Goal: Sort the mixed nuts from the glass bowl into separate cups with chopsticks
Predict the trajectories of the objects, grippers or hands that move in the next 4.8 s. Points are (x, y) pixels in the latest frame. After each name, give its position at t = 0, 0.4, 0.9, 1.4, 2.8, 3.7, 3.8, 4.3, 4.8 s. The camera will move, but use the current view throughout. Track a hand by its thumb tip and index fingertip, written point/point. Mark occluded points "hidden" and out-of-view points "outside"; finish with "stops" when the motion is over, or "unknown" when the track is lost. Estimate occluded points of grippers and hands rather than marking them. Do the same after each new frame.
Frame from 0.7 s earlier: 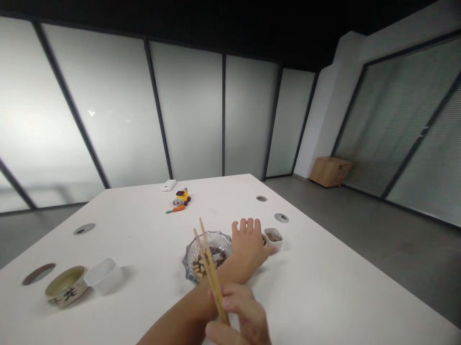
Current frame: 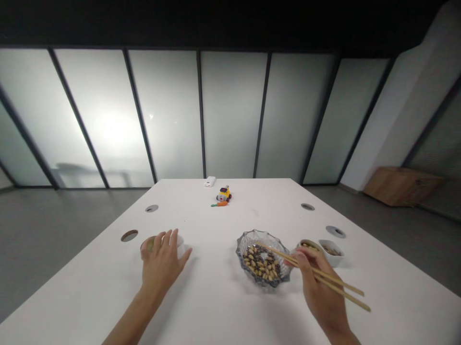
wooden chopsticks: (311, 271) (296, 258) (298, 259) (292, 267) (298, 270) (302, 267) (304, 268) (294, 282) (279, 273)
white square cup: (179, 247) (192, 255) (217, 274) (218, 276) (218, 276) (220, 277) (222, 278) stops
left hand: (184, 246)/(178, 232) (194, 257)/(193, 242) (219, 289)/(214, 252) (219, 293)/(217, 254) (220, 291)/(218, 256) (222, 294)/(219, 258) (223, 296)/(220, 260) stops
right hand: (300, 253)/(297, 253) (288, 242)/(285, 246) (294, 250)/(290, 260) (280, 260)/(282, 269) (288, 262)/(287, 272) (291, 259)/(287, 264) (293, 260)/(288, 264) (283, 277)/(277, 278) (272, 271)/(267, 271)

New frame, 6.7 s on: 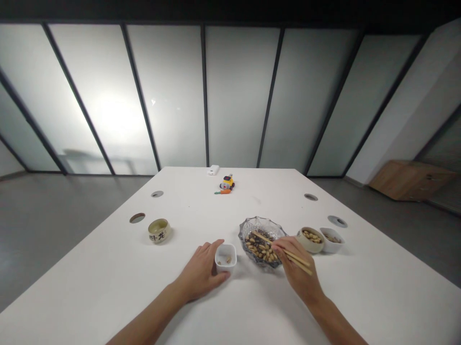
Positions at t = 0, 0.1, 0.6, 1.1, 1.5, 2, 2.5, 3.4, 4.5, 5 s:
wooden chopsticks: (281, 250) (282, 251) (283, 251) (283, 250) (284, 249) (283, 249) (287, 248) (294, 250) (288, 248) (289, 249)
right hand: (275, 247)/(272, 249) (275, 247)/(271, 249) (276, 246)/(272, 249) (276, 247)/(272, 247) (275, 246)/(273, 248) (277, 244)/(274, 248) (279, 244)/(276, 247) (286, 242)/(280, 243) (281, 243)/(280, 247) (280, 243)/(279, 246)

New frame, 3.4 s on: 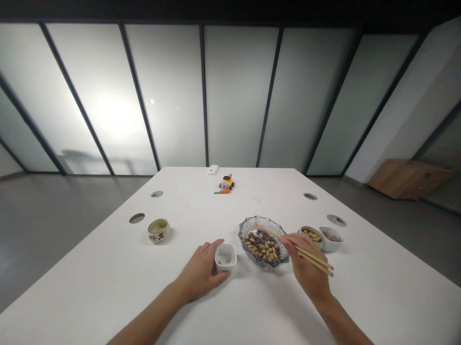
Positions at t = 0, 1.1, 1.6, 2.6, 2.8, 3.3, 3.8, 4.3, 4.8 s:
wooden chopsticks: (294, 249) (288, 247) (289, 248) (291, 258) (293, 254) (291, 253) (283, 252) stops
right hand: (286, 241)/(280, 242) (280, 242)/(280, 246) (280, 242)/(279, 245) (281, 252)/(275, 254) (283, 246)/(279, 248) (282, 246)/(278, 250) (275, 247)/(272, 253) (278, 247)/(274, 251) (275, 245)/(272, 249)

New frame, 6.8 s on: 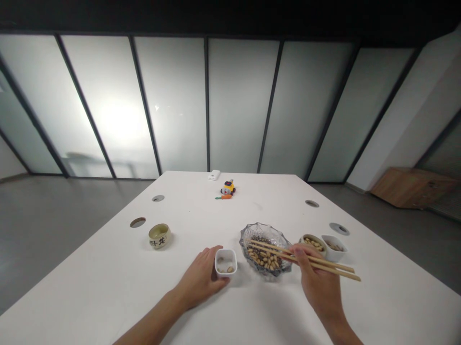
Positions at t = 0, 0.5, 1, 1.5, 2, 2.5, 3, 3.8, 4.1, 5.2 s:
wooden chopsticks: (303, 259) (289, 257) (298, 255) (289, 257) (291, 257) (288, 256) (289, 256) (286, 257) (289, 256) (298, 258)
right hand: (295, 246)/(287, 253) (282, 247)/(278, 255) (293, 244)/(288, 249) (282, 249)/(278, 254) (284, 249)/(280, 253) (281, 250)/(277, 254) (282, 250)/(279, 253) (277, 252)/(275, 256) (281, 251)/(278, 253) (287, 252)/(286, 259)

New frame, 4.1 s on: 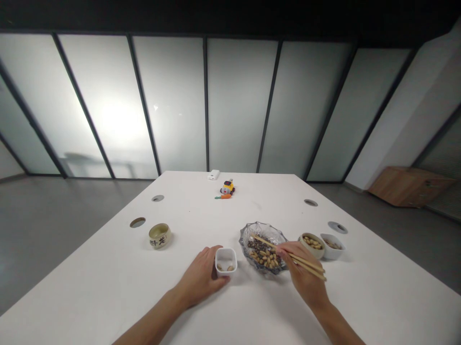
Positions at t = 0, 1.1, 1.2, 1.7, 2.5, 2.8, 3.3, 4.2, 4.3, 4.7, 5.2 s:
wooden chopsticks: (288, 255) (297, 257) (300, 256) (297, 256) (298, 255) (291, 254) (294, 251) (297, 260) (294, 260) stops
right hand: (281, 249)/(277, 251) (287, 251)/(285, 257) (289, 249)/(287, 255) (286, 249)/(285, 256) (293, 245)/(287, 252) (282, 244)/(279, 252) (290, 240)/(285, 246) (285, 250)/(285, 262) (282, 252)/(281, 263) stops

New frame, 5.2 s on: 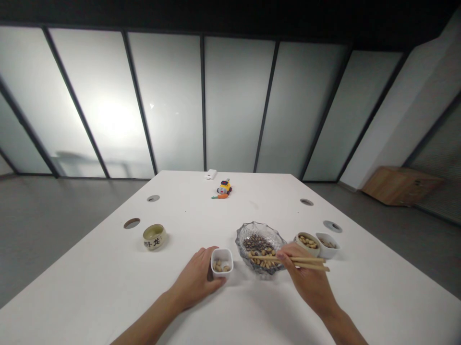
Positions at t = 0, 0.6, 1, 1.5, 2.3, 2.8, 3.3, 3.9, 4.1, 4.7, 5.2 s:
wooden chopsticks: (289, 261) (286, 261) (283, 260) (288, 258) (286, 269) (290, 257) (288, 258) (291, 267) (299, 265) (290, 255) (292, 254)
right hand: (278, 250)/(277, 262) (275, 252)/(273, 262) (274, 254)/(272, 263) (277, 253)/(274, 258) (277, 262)/(271, 264) (281, 248)/(278, 256) (276, 249)/(273, 256) (282, 258)/(275, 262) (290, 252)/(281, 260) (282, 244)/(277, 253) (284, 242)/(279, 251)

